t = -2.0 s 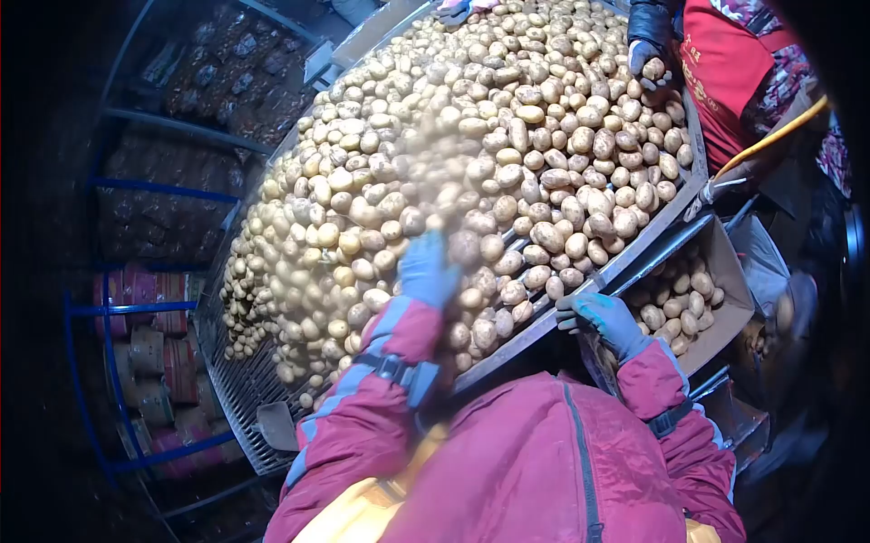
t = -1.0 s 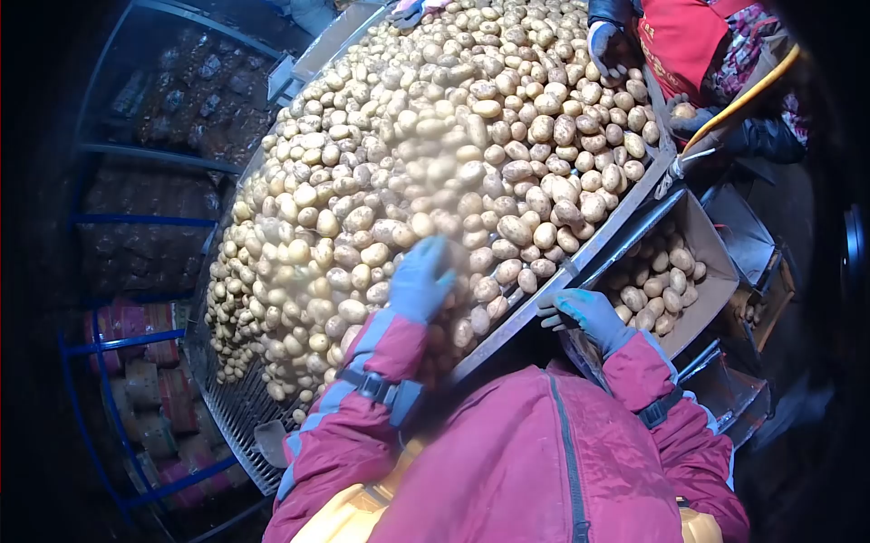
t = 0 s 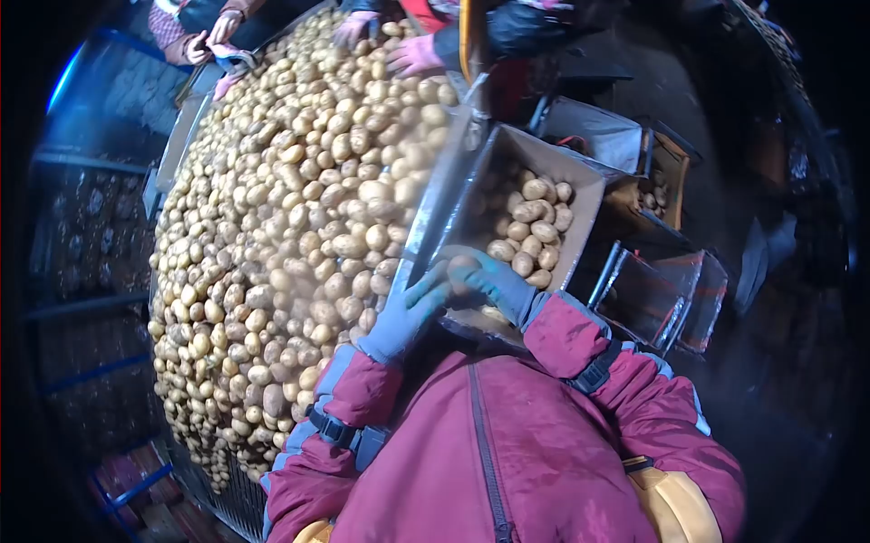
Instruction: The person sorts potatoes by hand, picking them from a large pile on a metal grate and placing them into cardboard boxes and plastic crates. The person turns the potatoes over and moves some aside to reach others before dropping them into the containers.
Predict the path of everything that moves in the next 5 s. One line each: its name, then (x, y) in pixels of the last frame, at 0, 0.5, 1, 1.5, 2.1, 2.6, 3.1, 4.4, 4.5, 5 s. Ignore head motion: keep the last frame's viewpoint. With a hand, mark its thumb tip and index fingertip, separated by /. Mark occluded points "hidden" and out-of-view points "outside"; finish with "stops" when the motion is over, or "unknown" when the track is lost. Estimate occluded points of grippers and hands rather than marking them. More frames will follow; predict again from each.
round brown potato: (461, 271) (653, 308) (679, 309) hidden hidden hidden hidden hidden hidden hidden
left hand: (437, 289)/(440, 268) (492, 291)/(499, 283) (461, 268)/(467, 262) (326, 300)/(322, 290) (305, 324)/(286, 308) (322, 315)/(306, 300) (301, 298)/(300, 291) (359, 305)/(354, 293) (358, 302)/(361, 294) (270, 317)/(256, 296)
right hand: (459, 269)/(445, 257) (559, 268)/(547, 273) (666, 285)/(640, 280) (619, 253)/(606, 248) (414, 261)/(403, 260) (366, 291)/(362, 299) (359, 311)/(358, 320) (359, 278)/(355, 292) (366, 279)/(361, 293) (454, 230)/(445, 241)

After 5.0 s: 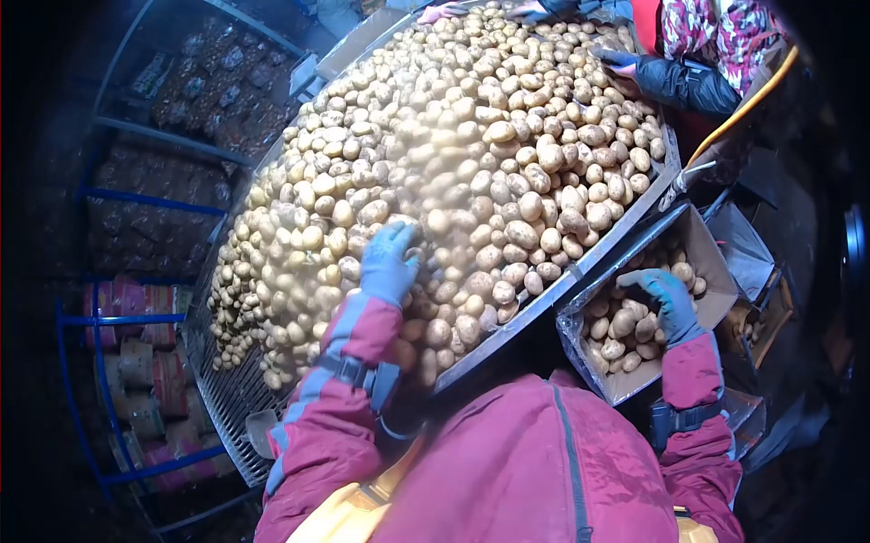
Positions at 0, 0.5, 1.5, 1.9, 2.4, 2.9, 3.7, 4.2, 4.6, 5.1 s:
pale yellow potato: (401, 227) (407, 206) (684, 358) hidden hidden hidden hidden hidden hidden hidden
left hand: (415, 254)/(413, 227) (406, 211)/(403, 187) (587, 295)/(594, 287) (463, 260)/(461, 240) (469, 266)/(448, 240) (415, 237)/(408, 224) (450, 301)/(453, 282) (436, 267)/(431, 248) (439, 261)/(431, 252) (413, 242)/(428, 246)
right hand: (644, 279)/(628, 283) (585, 278)/(571, 282) (686, 361)/(673, 348) (722, 334)/(712, 329) (617, 287)/(598, 286) (548, 275)/(530, 278) (538, 286)/(522, 291) (543, 296)/(526, 299) (544, 294)/(528, 297) (523, 287)/(509, 294)

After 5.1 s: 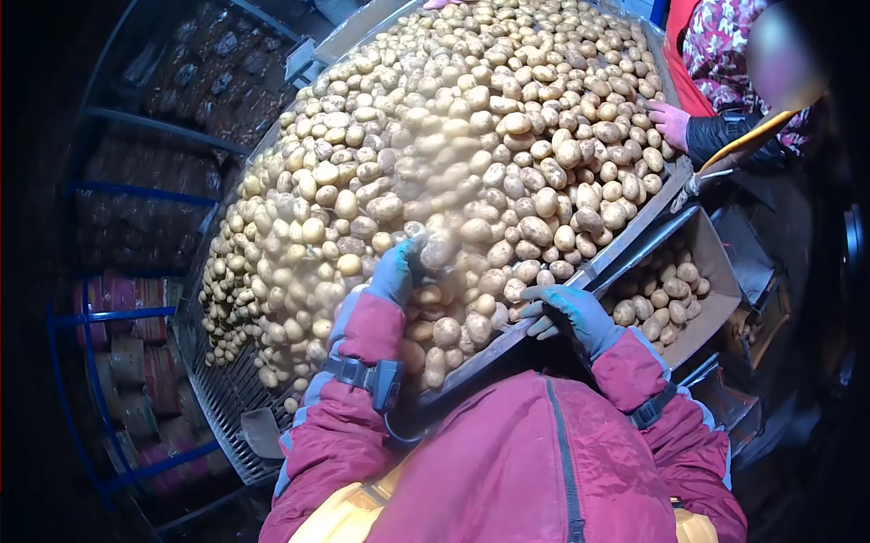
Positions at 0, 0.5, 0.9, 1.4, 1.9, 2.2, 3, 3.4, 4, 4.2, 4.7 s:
dark blotchy potato: (436, 252) (543, 321) (556, 321) (601, 341) (657, 380) (675, 401) (720, 467) (719, 484) (739, 470) (753, 459) (714, 404)
mottled oval potato: hidden hidden (455, 230) (545, 287) (642, 346) (666, 369) (732, 444) (735, 466) hidden hidden hidden
left hand: (425, 237)/(440, 241) (455, 243)/(452, 212) (450, 228)/(463, 213) (536, 258)/(553, 280) (620, 314)/(608, 308) (668, 344)/(638, 378) (691, 376)/(663, 393) (683, 378)/(658, 393) (695, 386)/(671, 398) (691, 384)/(669, 394) (702, 402)/(701, 362)
right hand: (543, 288)/(525, 294) (540, 293)/(520, 310) (546, 288)/(528, 306) (585, 303)/(569, 291) (648, 345)/(630, 345) (675, 367)/(660, 362) (742, 447)/(730, 441) (742, 469)/(735, 461) (758, 462)/(751, 445) (766, 449)/(758, 431) (735, 368)/(702, 376)

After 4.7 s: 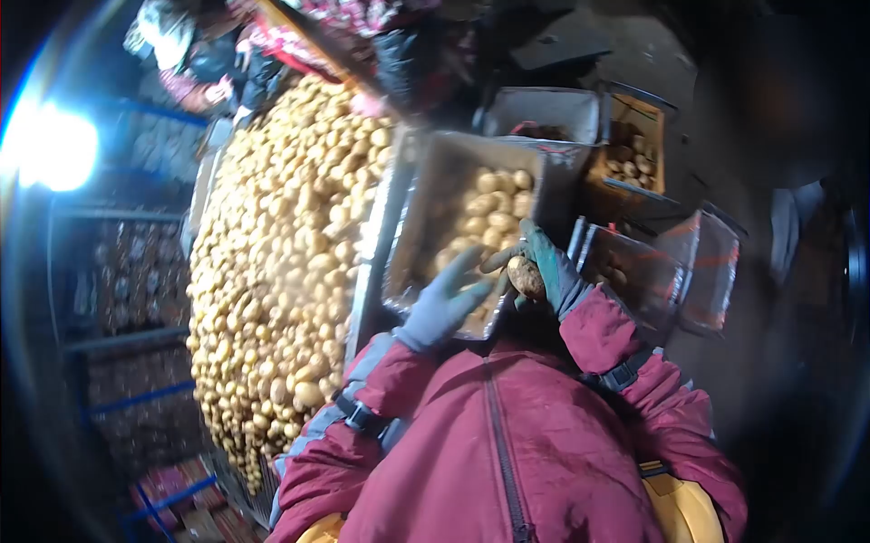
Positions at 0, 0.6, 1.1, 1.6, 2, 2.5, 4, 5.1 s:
dark blotchy potato: (525, 276) (367, 312) (322, 331) (284, 347) (294, 351) hidden hidden hidden
large pinkish potato: (309, 395) (309, 395) (309, 395) (309, 395) (309, 395) hidden (310, 343) hidden
left hand: (486, 287)/(473, 253) (350, 299)/(343, 281) (288, 321)/(288, 305) (272, 332)/(284, 318) (285, 324)/(308, 319) (268, 383)/(266, 375) (275, 349)/(271, 330) (302, 285)/(312, 274)
right hand: (527, 224)/(497, 262) (350, 294)/(354, 292) (295, 310)/(295, 320) (271, 336)/(272, 343) (280, 342)/(295, 354) (380, 243)/(383, 246) (266, 333)/(277, 351) (527, 225)/(527, 217)

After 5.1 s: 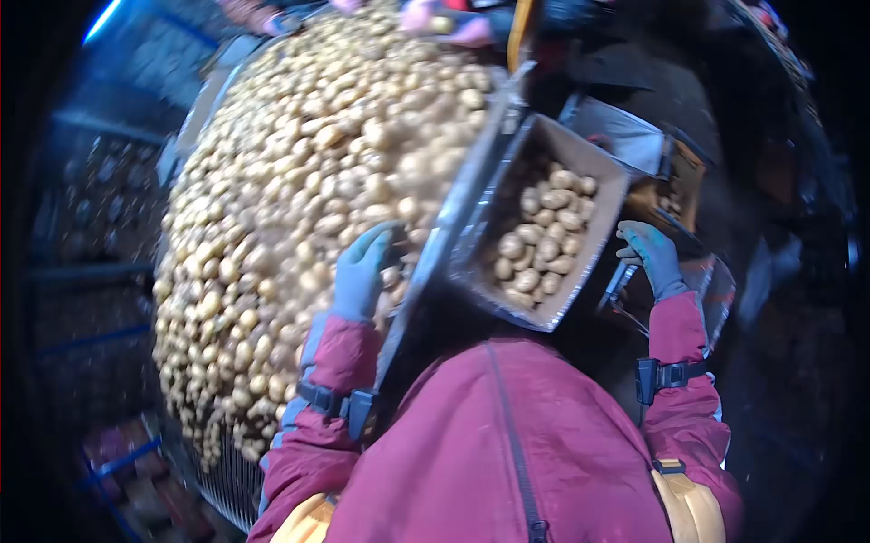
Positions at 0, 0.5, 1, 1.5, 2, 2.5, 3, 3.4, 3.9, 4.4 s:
large pale potato: (322, 372) (322, 372) (302, 360) (282, 347) (261, 334) (374, 328) (629, 280) hidden hidden hidden
left hand: (382, 238)/(393, 227) (283, 380)/(283, 370) (336, 378)/(303, 357) (333, 375)/(308, 347) (278, 341)/(247, 321) (322, 322)/(324, 307) (317, 318)/(284, 296) (332, 278)/(296, 255) (307, 356)/(266, 334) (312, 302)/(268, 281)
right hand: (629, 234)/(624, 227) (379, 282)/(378, 280) (338, 368)/(346, 372) (362, 391)/(358, 390) (306, 343)/(303, 331) (348, 310)/(345, 318) (635, 260)/(630, 252) (597, 217)/(588, 211) (385, 310)/(375, 309) (334, 322)/(322, 311)

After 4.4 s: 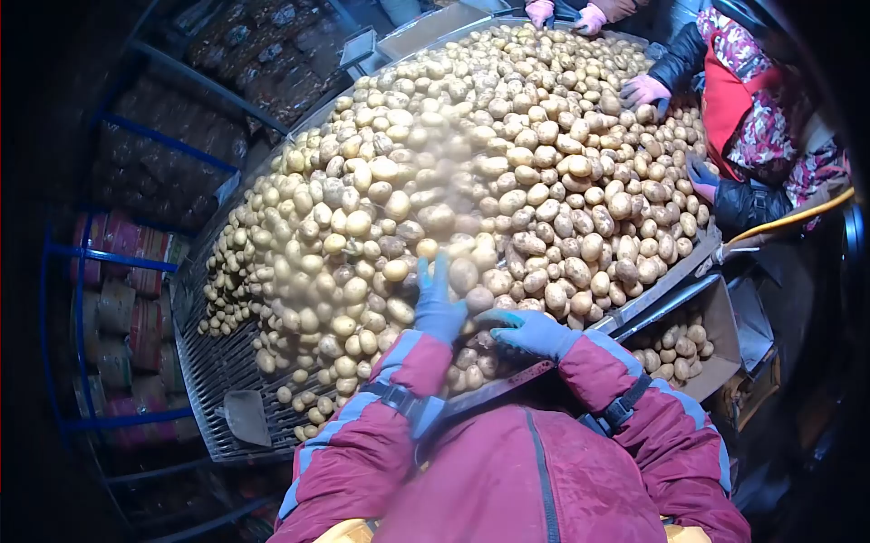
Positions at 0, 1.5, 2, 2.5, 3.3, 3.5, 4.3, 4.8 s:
small tan potato: hidden (565, 336) (600, 334) (612, 354) hidden hidden hidden hidden
tan potato: hidden hidden (553, 236) (602, 322) hidden hidden hidden hidden
left hand: (468, 300)/(441, 251) (530, 252)/(531, 226) (555, 246)/(560, 215) (600, 313)/(609, 293) (468, 232)/(455, 203) (465, 265)/(462, 236) (430, 248)/(426, 224) (432, 258)/(422, 240)
right hand: (494, 342)/(481, 320) (560, 308)/(542, 314) (597, 295)/(572, 299) (614, 304)/(587, 311) (670, 326)/(664, 316) (601, 311)/(591, 304) (547, 332)/(535, 331) (556, 333)/(544, 331)

